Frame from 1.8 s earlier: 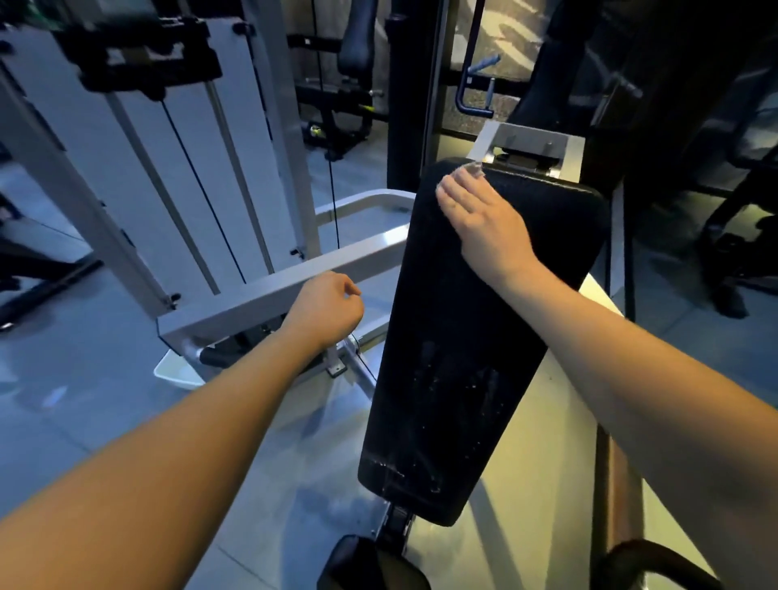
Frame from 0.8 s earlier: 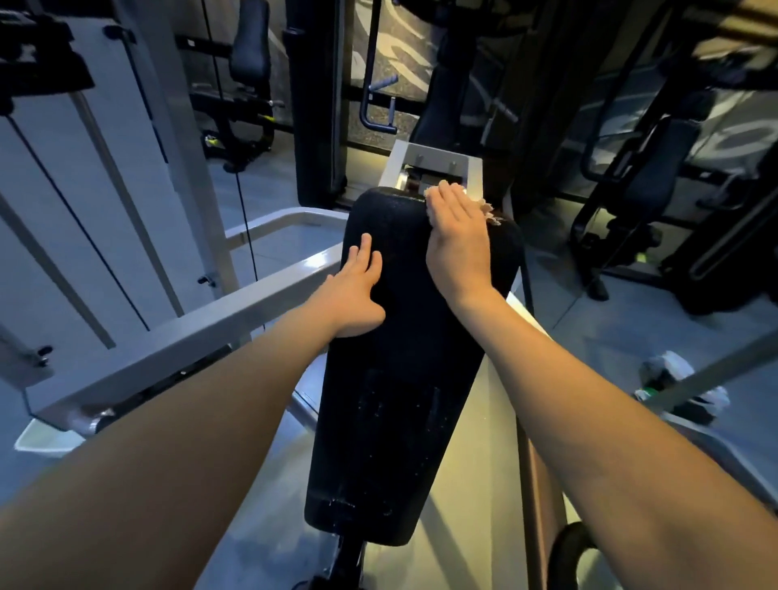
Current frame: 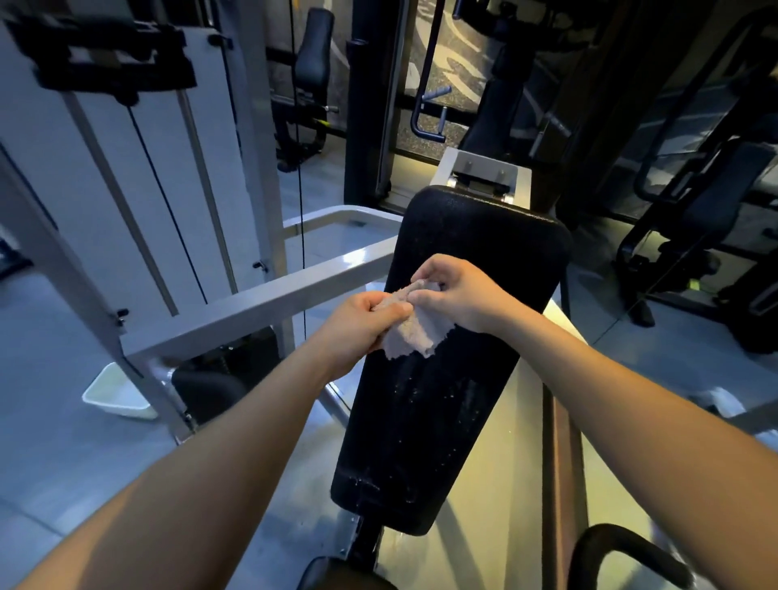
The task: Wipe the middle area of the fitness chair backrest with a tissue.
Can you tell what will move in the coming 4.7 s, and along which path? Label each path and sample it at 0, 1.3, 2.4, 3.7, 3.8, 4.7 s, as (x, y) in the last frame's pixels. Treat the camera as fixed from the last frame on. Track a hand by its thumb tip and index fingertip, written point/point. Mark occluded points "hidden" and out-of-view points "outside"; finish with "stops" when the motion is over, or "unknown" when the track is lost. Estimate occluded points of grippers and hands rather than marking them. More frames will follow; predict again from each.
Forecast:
crumpled white tissue: (413, 326) (424, 193) (378, 292) (369, 319) (371, 305) (368, 345)
left hand: (411, 308)/(410, 320) (421, 198)/(434, 177) (379, 294)/(386, 305) (368, 322)/(375, 315) (375, 313)/(374, 299) (365, 374)/(358, 333)
right hand: (405, 296)/(410, 285) (447, 204)/(468, 191) (450, 204)/(471, 185) (423, 272)/(414, 240) (411, 293)/(400, 269) (398, 307)/(387, 282)

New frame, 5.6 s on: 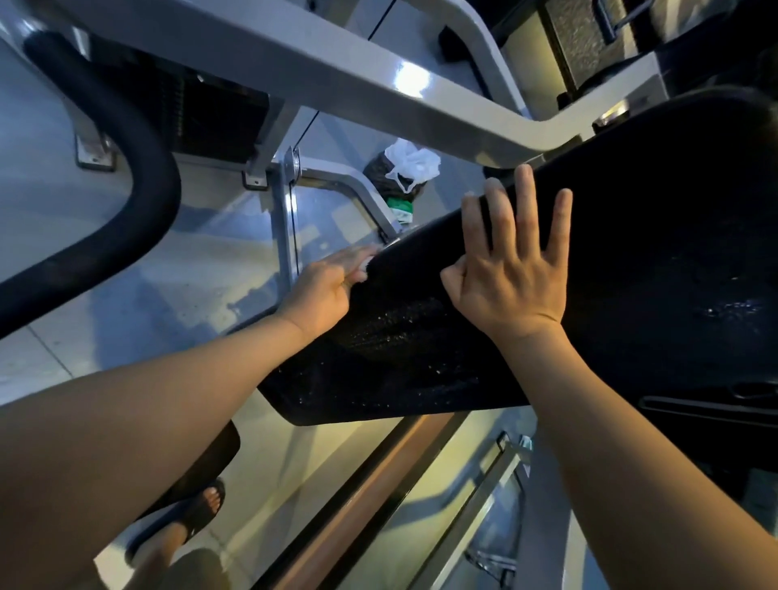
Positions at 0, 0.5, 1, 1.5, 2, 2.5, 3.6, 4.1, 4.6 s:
crumpled white tissue: (367, 262) (392, 235) (282, 293) (272, 299) (365, 248) (307, 277) (339, 276) (322, 284) (330, 317)
left hand: (351, 280)/(371, 250) (385, 243)/(401, 234) (280, 297)/(287, 299) (272, 303)/(287, 300) (365, 247)/(378, 251) (298, 287)/(307, 287) (313, 292)/(337, 276) (302, 299)/(319, 296) (328, 310)/(329, 300)
right hand: (473, 251)/(488, 189) (466, 254)/(480, 188) (467, 252)/(479, 187) (465, 249)/(478, 194) (467, 251)/(481, 191) (467, 252)/(482, 196) (466, 254)/(480, 195) (464, 255)/(480, 196) (465, 261)/(486, 209)

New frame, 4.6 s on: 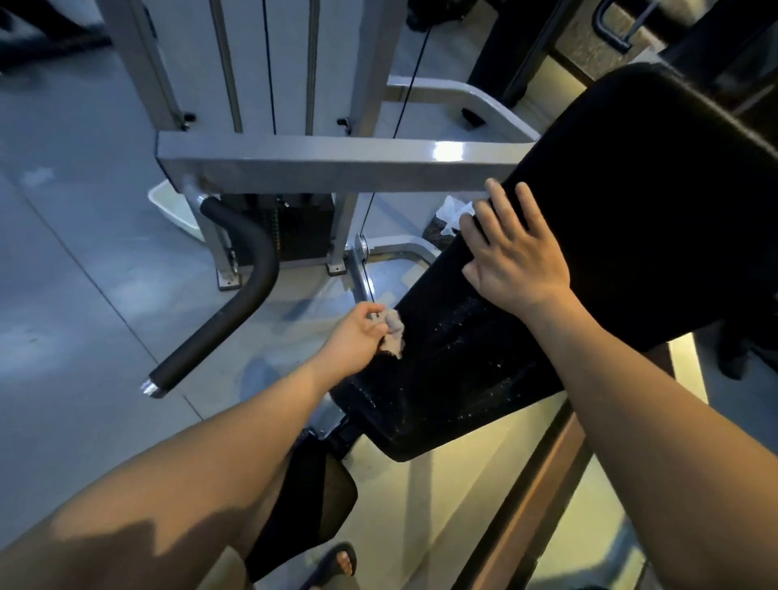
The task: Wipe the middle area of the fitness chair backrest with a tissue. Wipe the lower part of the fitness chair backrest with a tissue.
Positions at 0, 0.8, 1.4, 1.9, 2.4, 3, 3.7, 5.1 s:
crumpled white tissue: (389, 331) (522, 420) (638, 351) (724, 234) (622, 270) (711, 164) (664, 123) (565, 317)
left hand: (385, 324)/(387, 318) (498, 399)/(492, 412) (538, 312)/(549, 313) (531, 257)/(544, 205) (490, 287)/(531, 223) (486, 282)/(532, 220) (462, 253)/(504, 209) (446, 249)/(455, 225)
right hand: (477, 256)/(482, 214) (571, 399)/(562, 403) (676, 339)/(676, 333) (748, 236)/outside (648, 289)/(631, 280) (733, 199)/(706, 172) (669, 161)/(674, 124) (558, 340)/(570, 309)

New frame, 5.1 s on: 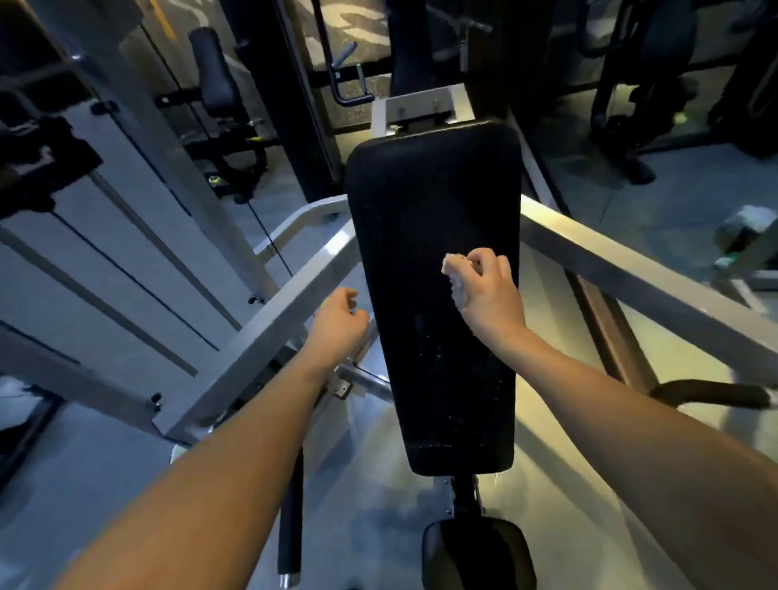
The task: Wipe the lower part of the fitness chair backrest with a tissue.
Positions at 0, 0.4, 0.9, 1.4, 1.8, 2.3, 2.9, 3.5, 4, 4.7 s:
crumpled white tissue: (453, 275) (427, 282) (397, 354) (399, 324) (443, 294) (388, 364) (466, 360) (450, 333) (491, 338) (469, 313)
left hand: (361, 309)/(355, 292) (373, 258)/(342, 238) (383, 249)/(374, 242) (389, 244)/(364, 222) (385, 245)/(368, 249) (377, 249)/(363, 243) (431, 286)/(456, 273) (434, 295)/(465, 273) stops
right hand: (465, 288)/(450, 269) (432, 294)/(425, 268) (405, 367)/(395, 349) (406, 344)/(397, 323) (448, 321)/(441, 298) (394, 378)/(388, 362) (473, 358)/(475, 355) (454, 343)/(450, 337) (504, 343)/(501, 339) (468, 325)/(473, 312)

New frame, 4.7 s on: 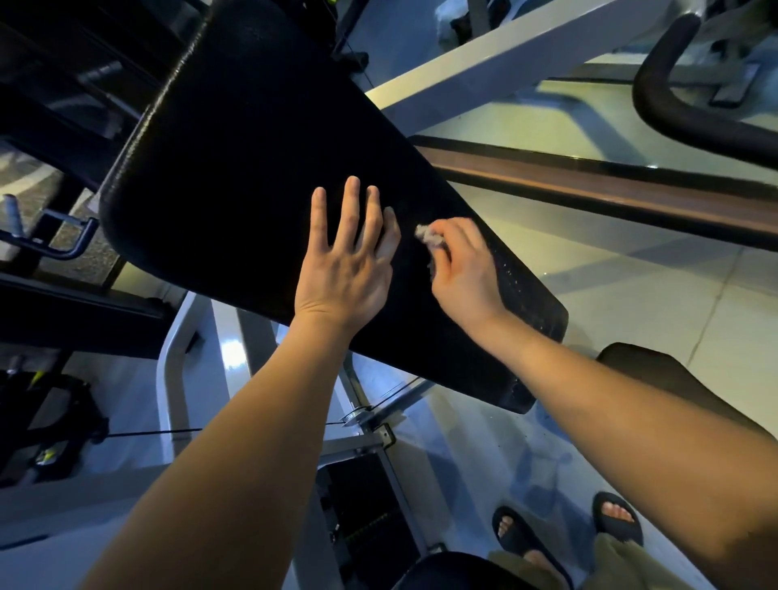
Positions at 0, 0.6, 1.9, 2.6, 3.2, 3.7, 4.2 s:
crumpled white tissue: (429, 240) (420, 280) (435, 197) (472, 291) (469, 251) (493, 242) (436, 304)
left hand: (389, 258)/(389, 205) (388, 256)/(387, 204) (341, 255)/(346, 197) (389, 252)/(396, 209) (429, 256)/(438, 204) stops
right hand: (442, 249)/(431, 234) (445, 291)/(426, 276) (447, 203)/(437, 193) (492, 291)/(478, 282) (478, 261)/(472, 248) (491, 249)/(495, 240) (449, 317)/(443, 303)

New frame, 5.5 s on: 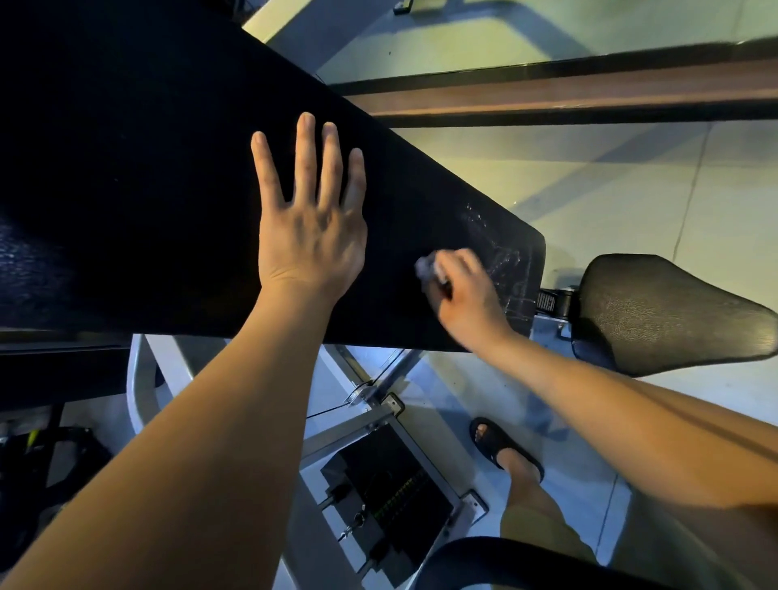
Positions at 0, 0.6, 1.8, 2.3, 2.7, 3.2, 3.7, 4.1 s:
crumpled white tissue: (429, 269) (430, 313) (462, 243) (469, 230) (464, 234) (474, 217) (516, 222) (468, 245)
left hand: (357, 208)/(351, 143) (361, 211)/(354, 144) (434, 246)/(434, 191) (434, 245)/(434, 190) (435, 245)/(436, 189) (437, 243)/(436, 186) (442, 240)/(441, 185) (446, 240)/(442, 185)
right hand: (433, 282)/(436, 279) (438, 326)/(435, 313) (463, 249)/(469, 225) (472, 229)/(468, 214) (471, 228)/(467, 213) (482, 208)/(478, 205) (528, 210)/(522, 210) (474, 246)/(468, 240)

